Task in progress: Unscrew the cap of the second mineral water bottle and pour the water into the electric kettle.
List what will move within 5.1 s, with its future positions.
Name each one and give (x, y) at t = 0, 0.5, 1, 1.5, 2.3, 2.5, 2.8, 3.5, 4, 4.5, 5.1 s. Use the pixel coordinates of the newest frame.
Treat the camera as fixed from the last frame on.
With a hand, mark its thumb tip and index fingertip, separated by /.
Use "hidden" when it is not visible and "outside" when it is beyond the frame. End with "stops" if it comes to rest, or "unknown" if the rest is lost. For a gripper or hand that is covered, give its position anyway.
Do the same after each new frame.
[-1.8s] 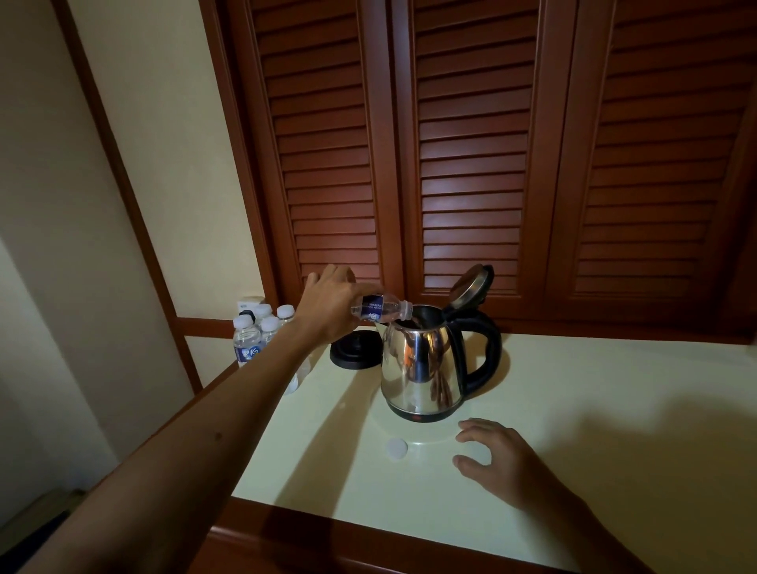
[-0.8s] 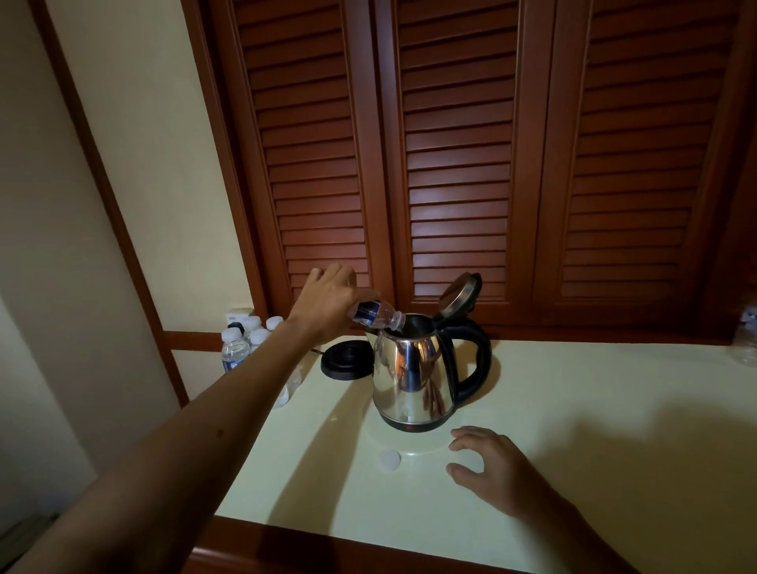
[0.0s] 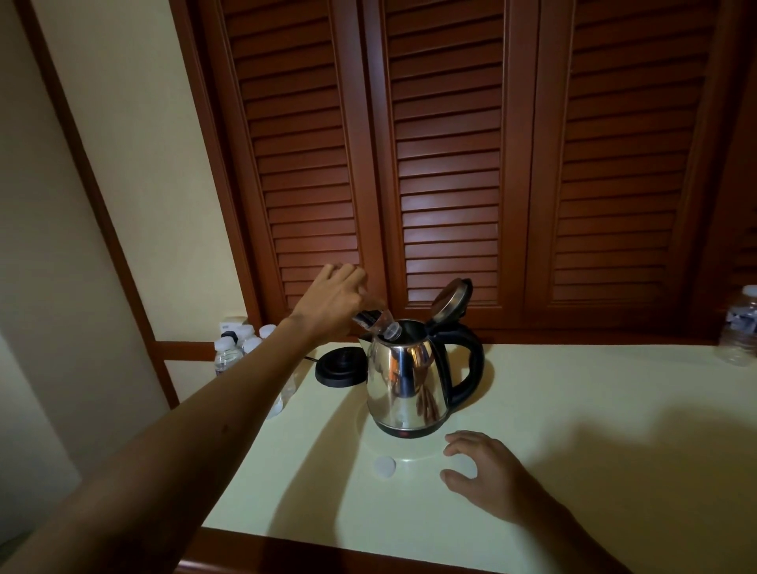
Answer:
small clear water bottle with blue label: (367, 316) (354, 331) (336, 412) (333, 429) (330, 426) (327, 428) (328, 430) (330, 431) (330, 432) (330, 431) (438, 429)
white bottle cap: (384, 466) (384, 466) (384, 466) (384, 466) (326, 379) (322, 386) (321, 387) (324, 387) (326, 389) (327, 390) (441, 386)
left hand: (361, 323)/(386, 294) (348, 349)/(353, 307) (349, 433)/(322, 393) (353, 456)/(320, 406) (347, 455)/(320, 406) (345, 456)/(319, 408) (344, 456)/(319, 408) (347, 458)/(322, 409) (348, 459)/(322, 408) (348, 464)/(321, 407) (369, 472)/(366, 467)
right hand: (443, 475)/(442, 452) (442, 471)/(443, 450) (443, 473)/(445, 454) (391, 468)/(397, 442) (330, 382)/(310, 368) (327, 388)/(305, 381) (321, 390)/(322, 394) (309, 395)/(321, 392) (317, 393)/(318, 385) (320, 418)/(322, 381) (424, 436)/(436, 393)

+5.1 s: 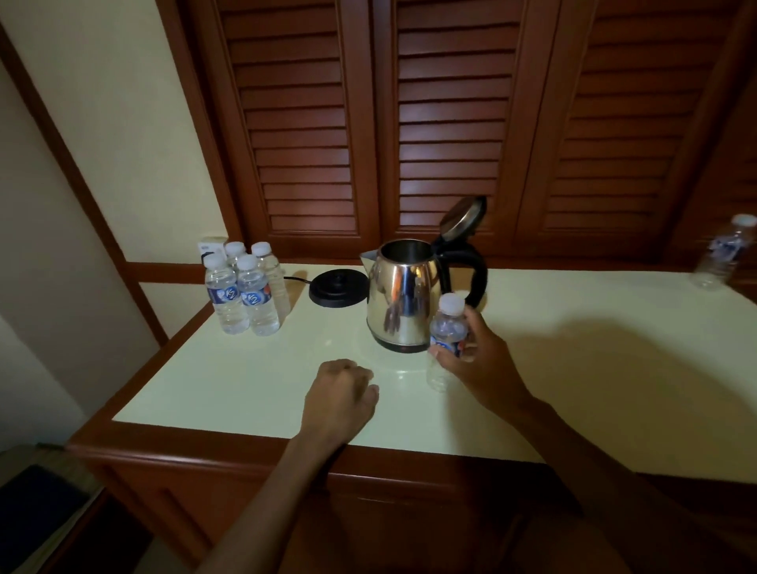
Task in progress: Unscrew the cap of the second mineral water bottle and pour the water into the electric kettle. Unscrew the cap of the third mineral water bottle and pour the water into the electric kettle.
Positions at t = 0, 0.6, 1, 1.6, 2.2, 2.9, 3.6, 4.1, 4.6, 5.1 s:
small clear water bottle with blue label: (446, 343) (696, 335) outside (753, 270) (752, 271) (752, 271) hidden hidden hidden hidden
white bottle cap: (452, 303) (717, 293) outside outside outside outside hidden hidden hidden hidden
small clear water bottle with blue label: (225, 295) (225, 295) (225, 295) (225, 295) (225, 295) (225, 295) (225, 295) (225, 295) (225, 293) (215, 312)
white bottle cap: (213, 260) (213, 260) (213, 260) (213, 260) (213, 260) (213, 260) (213, 260) (213, 260) (214, 259) (201, 275)
left hand: (374, 383)/(369, 379) (583, 353)/(585, 349) (629, 321)/(611, 315) (636, 319)/(609, 315) (631, 321)/(611, 317) (594, 410)/(572, 382) (257, 466)/(257, 437) (233, 371)/(225, 351) (244, 323)/(223, 295) (236, 338)/(214, 311)
right hand: (431, 349)/(443, 310) (671, 350)/(698, 307) outside (729, 295)/(745, 281) (743, 311)/outside (679, 401)/(683, 373) (372, 434)/(366, 395) (319, 383)/(320, 353) stops

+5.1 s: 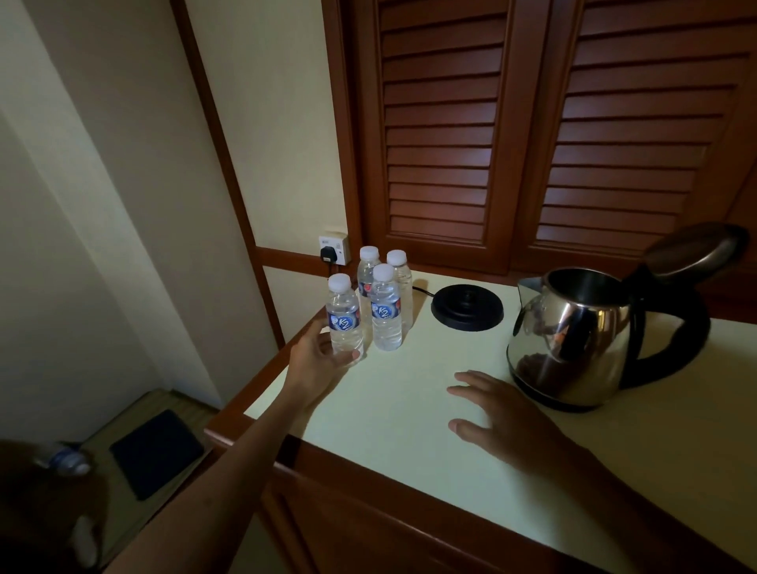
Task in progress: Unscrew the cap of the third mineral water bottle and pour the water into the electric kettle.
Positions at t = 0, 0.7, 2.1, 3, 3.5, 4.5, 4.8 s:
small clear water bottle with blue label: (344, 320) (380, 377) (378, 377) (378, 380) (379, 378) (444, 383) (479, 374)
white bottle cap: (339, 282) (372, 338) (368, 335) (377, 334) (374, 313) (511, 417) (548, 445)
left hand: (361, 351)/(342, 318) (396, 410)/(374, 360) (392, 411)/(374, 359) (392, 411)/(374, 358) (392, 410)/(374, 357) (456, 416)/(438, 364) (493, 405)/(472, 358)
right hand: (450, 424)/(445, 384) (385, 337)/(391, 320) (365, 340)/(367, 328) (396, 333)/(359, 331) (371, 320)/(349, 308) (520, 432)/(526, 440) (614, 443)/(611, 432)

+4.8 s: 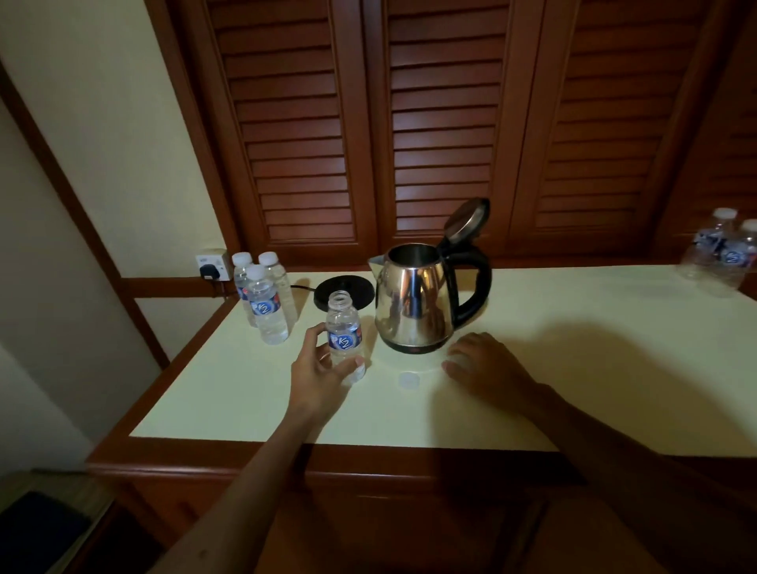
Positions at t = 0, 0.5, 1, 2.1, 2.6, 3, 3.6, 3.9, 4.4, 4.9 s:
small clear water bottle with blue label: (344, 337) (355, 293) (367, 253) (374, 252) (377, 249) (376, 249) (372, 249) (372, 248) (374, 246) (379, 243)
left hand: (360, 359)/(338, 327) (373, 313)/(343, 282) (369, 281)/(357, 238) (364, 274)/(363, 232) (364, 270)/(371, 229) (363, 268)/(370, 226) (360, 265)/(366, 222) (360, 265)/(365, 222) (360, 263)/(364, 223) (363, 259)/(367, 223)
right hand: (446, 363)/(449, 359) (447, 378)/(444, 350) stops

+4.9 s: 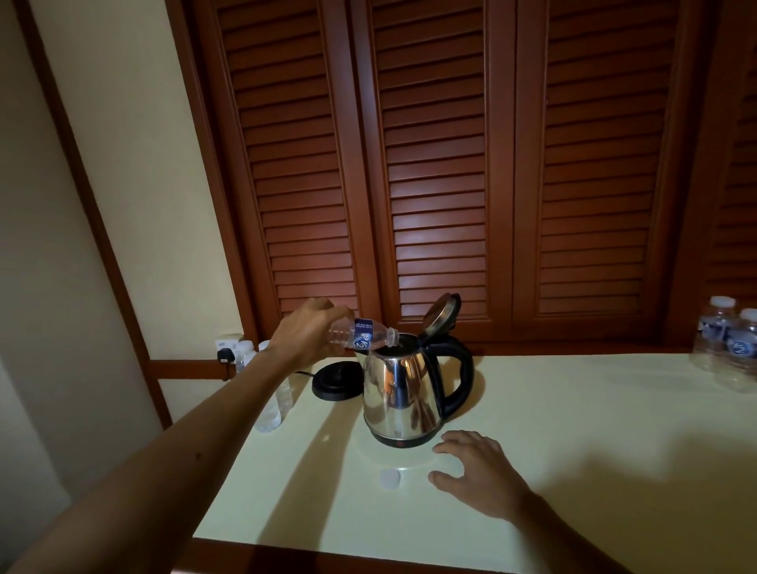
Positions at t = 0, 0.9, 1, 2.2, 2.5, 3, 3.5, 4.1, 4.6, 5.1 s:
small clear water bottle with blue label: (361, 334) (368, 325) (369, 323) (358, 332) (348, 357) (334, 423) stops
white bottle cap: (390, 478) (390, 478) (390, 478) (390, 478) (390, 478) (390, 478) (390, 478) (337, 384) (329, 389) (323, 388)
left hand: (345, 349)/(351, 316) (348, 335)/(362, 304) (349, 332)/(364, 302) (342, 348)/(348, 306) (344, 381)/(333, 346) (345, 452)/(334, 423) (347, 463)/(334, 426) stops
right hand: (429, 472)/(431, 443) (431, 470)/(432, 441) (430, 470)/(432, 441) (431, 467)/(433, 444) (433, 465)/(435, 444) (433, 465)/(434, 442) (374, 482)/(378, 457) (334, 388)/(323, 371) (312, 395)/(338, 390) (305, 388)/(343, 387)

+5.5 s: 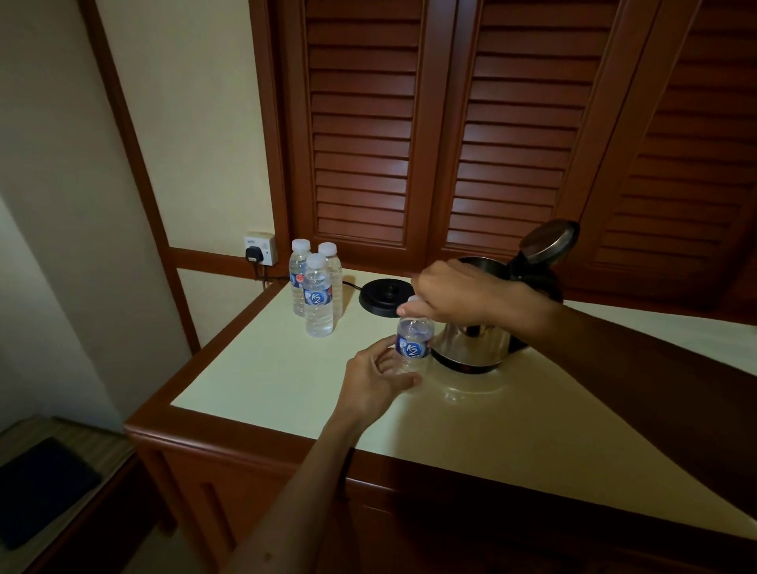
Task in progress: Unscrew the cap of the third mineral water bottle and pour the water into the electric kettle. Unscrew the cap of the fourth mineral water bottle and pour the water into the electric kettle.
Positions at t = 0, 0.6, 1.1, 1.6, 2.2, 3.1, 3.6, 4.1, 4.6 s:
small clear water bottle with blue label: (413, 343) (412, 341) (497, 359) (702, 384) outside outside outside hidden hidden
white bottle cap: (415, 302) (418, 304) (504, 320) (716, 344) outside outside outside hidden hidden
left hand: (421, 382)/(413, 346) (420, 381)/(408, 342) (444, 400)/(425, 380) (602, 423)/(578, 424) (722, 400)/(683, 383) (709, 398)/(683, 379) (668, 415)/(666, 429) (414, 387)/(414, 407) (330, 316)/(308, 302)
right hand: (398, 305)/(428, 301) (394, 323)/(408, 307) (476, 353)/(494, 322) (672, 381)/(701, 347) outside outside outside/(754, 410) (475, 403)/(471, 388) (416, 385)/(414, 353)

